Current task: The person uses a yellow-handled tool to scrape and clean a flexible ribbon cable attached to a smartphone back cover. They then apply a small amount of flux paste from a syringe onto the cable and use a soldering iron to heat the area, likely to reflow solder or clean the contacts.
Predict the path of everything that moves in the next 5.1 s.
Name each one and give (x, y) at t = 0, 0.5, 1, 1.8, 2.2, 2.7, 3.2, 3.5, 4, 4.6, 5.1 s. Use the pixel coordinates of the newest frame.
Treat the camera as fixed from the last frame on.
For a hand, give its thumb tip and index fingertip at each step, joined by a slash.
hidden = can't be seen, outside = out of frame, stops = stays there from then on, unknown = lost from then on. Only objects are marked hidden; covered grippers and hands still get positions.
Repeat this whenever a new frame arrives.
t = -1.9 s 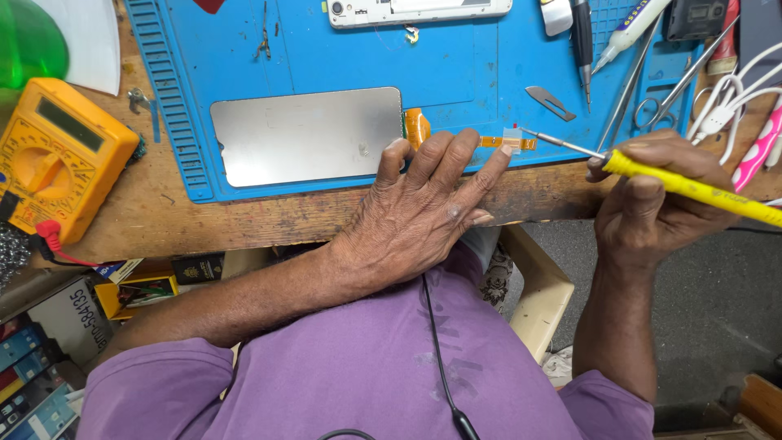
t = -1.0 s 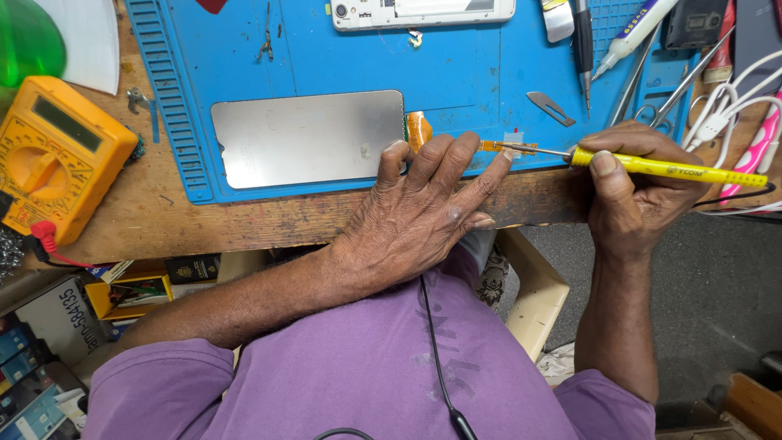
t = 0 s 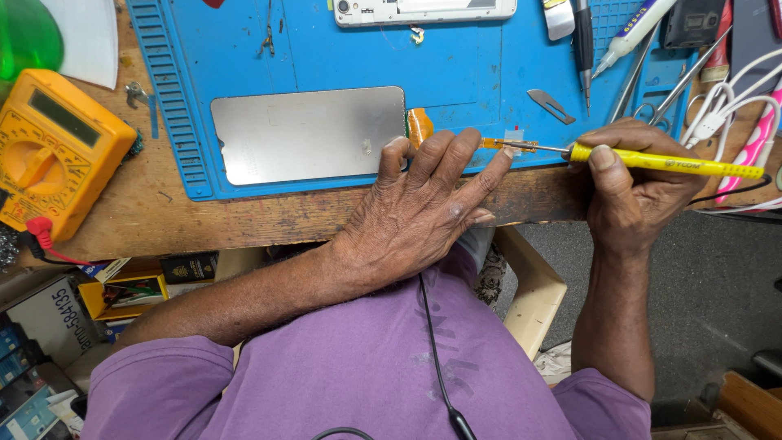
yellow-handled soldering iron: (633, 159) (634, 157) (635, 157) (636, 156) (638, 154) (638, 152) (644, 151) (647, 150) (627, 137) (633, 180) (623, 187)
right hand: (600, 150)/(595, 142) (603, 150)/(597, 143) (603, 147)/(595, 146) (606, 145)/(598, 144) (609, 144)/(603, 141) (608, 143)/(600, 142) (621, 140)/(607, 140) (622, 138)/(612, 137) (601, 111)/(608, 103) (601, 165)/(601, 152) (590, 170)/(592, 158)

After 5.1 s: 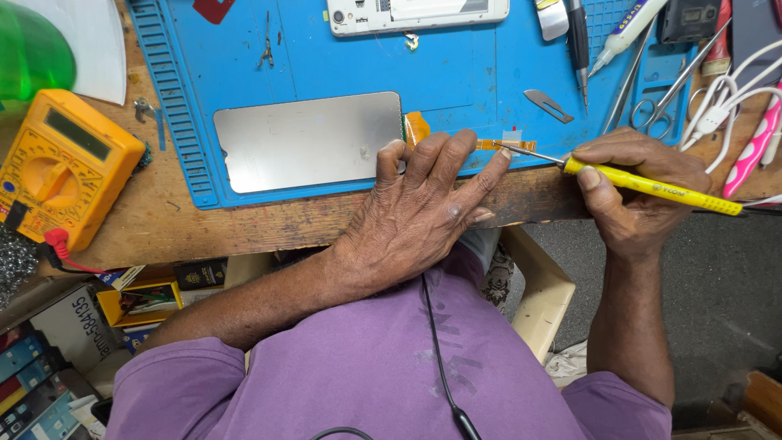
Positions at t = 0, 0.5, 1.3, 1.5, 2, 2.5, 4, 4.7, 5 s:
yellow-handled soldering iron: (621, 178) (619, 177) (617, 176) (624, 177) (626, 177) (623, 173) (642, 98) stops
right hand: (587, 163)/(589, 151) (588, 162)/(589, 150) (585, 161)/(589, 150) (590, 161)/(593, 149) (591, 161)/(593, 149) (590, 160)/(590, 146) (601, 93)/(599, 94) stops

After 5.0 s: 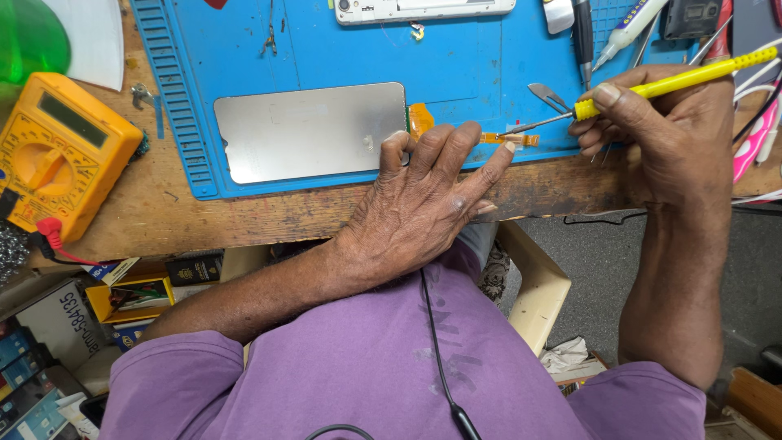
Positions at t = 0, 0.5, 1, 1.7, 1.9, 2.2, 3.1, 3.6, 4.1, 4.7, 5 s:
yellow-handled soldering iron: (639, 93) (640, 93) (641, 92) (642, 91) (672, 122) (641, 188) (603, 201) stops
left hand: (490, 214)/(504, 150) (489, 214)/(505, 150) (489, 212)/(505, 148) (489, 211)/(505, 147) (488, 209)/(504, 148) (483, 209)/(483, 138) (473, 204)/(486, 142) (475, 204)/(486, 142) (469, 200)/(483, 142) (470, 198)/(487, 142) (468, 192)/(486, 140)
right hand: (599, 89)/(596, 91) (602, 88)/(601, 88) (601, 88)/(599, 90) (606, 87)/(605, 90) (640, 108)/(629, 106) (612, 173)/(616, 155) (575, 178)/(578, 167) (575, 179)/(578, 167) (581, 176)/(585, 164) (575, 176)/(579, 164) (575, 177)/(577, 167)

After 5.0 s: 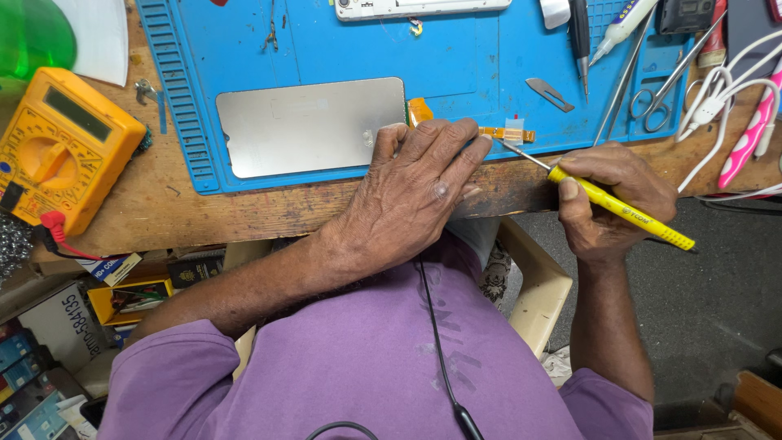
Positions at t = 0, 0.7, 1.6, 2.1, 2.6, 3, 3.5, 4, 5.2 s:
yellow-handled soldering iron: (599, 197) (629, 198) (637, 193) (642, 181) (631, 186) (636, 184) (637, 183) (658, 177) (531, 135)
phone display panel with orange ribbon cable: (312, 127) (312, 127) (311, 137) (301, 125) (301, 125) (301, 125) (301, 125) (301, 125) (324, 109)
left hand: (465, 189)/(482, 138) (458, 174)/(482, 139) (445, 139)/(461, 124) (426, 114)/(418, 118) (428, 55)/(432, 59) (419, 69)/(428, 66) (397, 71)/(423, 62) (427, 136)/(443, 119) (423, 155)/(441, 109)
right hand: (571, 174)/(573, 164) (605, 182)/(608, 167) (622, 178)/(623, 163) (626, 167)/(625, 157) (615, 171)/(613, 160) (619, 166)/(615, 158) (622, 167)/(618, 161) (643, 162)/(650, 136) (488, 149)/(505, 121)

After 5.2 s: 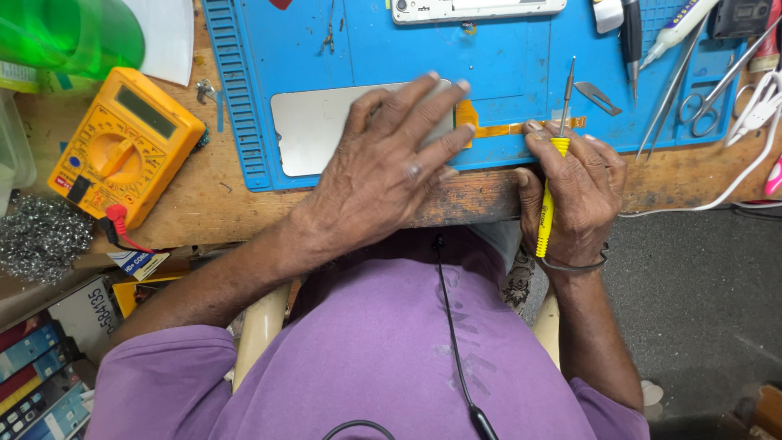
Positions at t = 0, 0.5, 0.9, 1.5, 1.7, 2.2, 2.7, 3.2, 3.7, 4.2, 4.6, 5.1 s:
yellow-handled soldering iron: (558, 153) (561, 154) (562, 151) (566, 155) (569, 157) (568, 158) (566, 157) (565, 151) outside outside outside hidden
phone display panel with orange ribbon cable: (357, 128) (368, 132) (366, 132) (366, 134) (370, 138) (368, 138) (365, 136) (367, 130) (343, 167) (385, 109) (392, 90) (396, 105)
left hand: (451, 171)/(469, 129) (439, 169)/(467, 128) (427, 171)/(479, 136) (435, 171)/(475, 140) (435, 173)/(473, 145) (438, 171)/(466, 149) (431, 174)/(470, 144) (437, 169)/(480, 135) (425, 195)/(452, 164) (438, 165)/(468, 141) (432, 145)/(451, 124) (470, 153)/(517, 131)
right hand: (515, 165)/(533, 139) (521, 162)/(537, 139) (526, 156)/(536, 134) (532, 156)/(542, 136) (534, 158)/(543, 139) (532, 159)/(542, 140) (531, 158)/(540, 139) (530, 152)/(541, 133) outside outside outside outside

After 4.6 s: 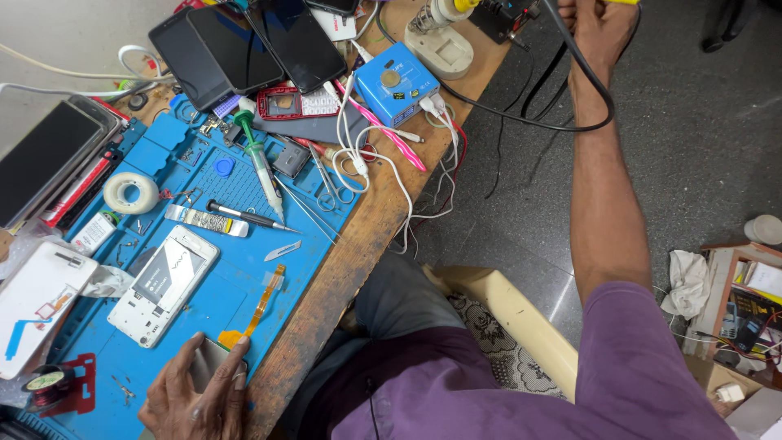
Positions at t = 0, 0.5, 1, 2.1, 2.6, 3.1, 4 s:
phone display panel with orange ribbon cable: (205, 367) (180, 398) (161, 400) (177, 408) (192, 416) stops
left hand: (241, 378)/(240, 353) (238, 376)/(243, 340) (224, 375)/(226, 334) (235, 371)/(225, 336) (235, 379)/(229, 340) (234, 387)/(220, 345) (231, 390)/(221, 349)
right hand: outside (526, 19)/(525, 28) (417, 154)/(418, 146) (275, 253)/(260, 255) (279, 277)/(266, 259) (282, 274)/(256, 276) (289, 267)/(263, 269)

